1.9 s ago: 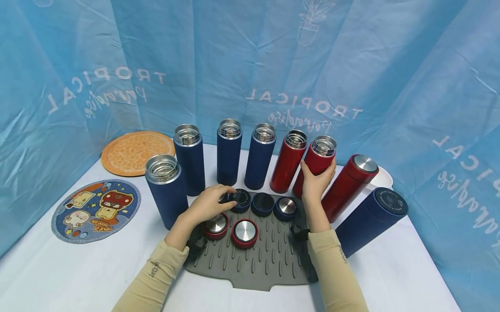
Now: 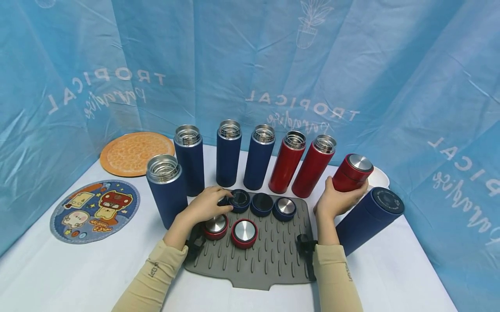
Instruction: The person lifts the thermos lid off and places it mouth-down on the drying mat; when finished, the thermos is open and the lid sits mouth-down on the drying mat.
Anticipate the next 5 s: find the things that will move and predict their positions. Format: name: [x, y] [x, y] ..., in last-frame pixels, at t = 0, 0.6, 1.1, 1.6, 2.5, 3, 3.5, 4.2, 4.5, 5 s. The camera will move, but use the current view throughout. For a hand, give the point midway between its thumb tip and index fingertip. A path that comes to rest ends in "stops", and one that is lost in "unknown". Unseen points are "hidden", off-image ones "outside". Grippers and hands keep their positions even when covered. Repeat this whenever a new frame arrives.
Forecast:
red thermos: [342, 186] [304, 181] [296, 200] [290, 201] [295, 198] stops
red lid with steel top: [357, 167] [299, 158] [249, 189] [244, 198] [246, 195] [242, 198] [243, 196] stops
left hand: [228, 202] [227, 202] [230, 192] [238, 198] [237, 195] [234, 193] [237, 192] [238, 194] [236, 189] [238, 194]
right hand: [342, 175] [297, 165] [258, 192] [253, 199] [257, 195] stops

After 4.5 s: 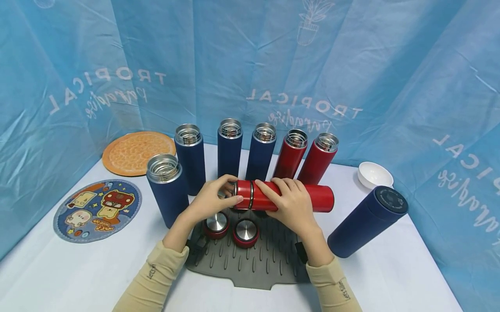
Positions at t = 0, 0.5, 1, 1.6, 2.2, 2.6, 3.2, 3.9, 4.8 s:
red thermos: [294, 196] [295, 197] [292, 196] [327, 178] [341, 187] stops
red lid with steel top: [243, 194] [246, 193] [241, 193] [235, 187] [268, 218] [278, 237] [276, 239] stops
navy blue lid with black top: [388, 203] [388, 203] [388, 203] [388, 203] [388, 203] [388, 203] [388, 203] [388, 203] [367, 198]
left hand: [237, 189] [238, 193] [232, 184] [230, 181] [269, 217] [278, 235] [276, 237] [275, 237] [278, 229]
right hand: [256, 194] [257, 194] [257, 193] [319, 168] [342, 175] [345, 175] [353, 172] [386, 192] [342, 219]

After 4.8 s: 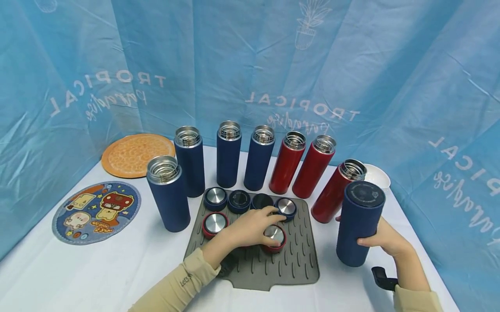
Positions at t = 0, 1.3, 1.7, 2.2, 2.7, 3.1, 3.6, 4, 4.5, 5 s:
navy blue thermos: [357, 231] [309, 216] [310, 212] [313, 211] [312, 211] [312, 210] [311, 210] [310, 211] [316, 213] [363, 215]
navy blue lid with black top: [364, 198] [259, 207] [259, 204] [261, 203] [259, 204] [259, 203] [258, 202] [257, 202] [255, 200] [259, 202]
left hand: [277, 229] [257, 207] [255, 194] [254, 203] [254, 199] [252, 195] [252, 200] [253, 196] [251, 199] [257, 202]
right hand: [340, 220] [278, 213] [279, 209] [282, 208] [280, 208] [281, 208] [280, 208] [280, 208] [291, 208] [358, 204]

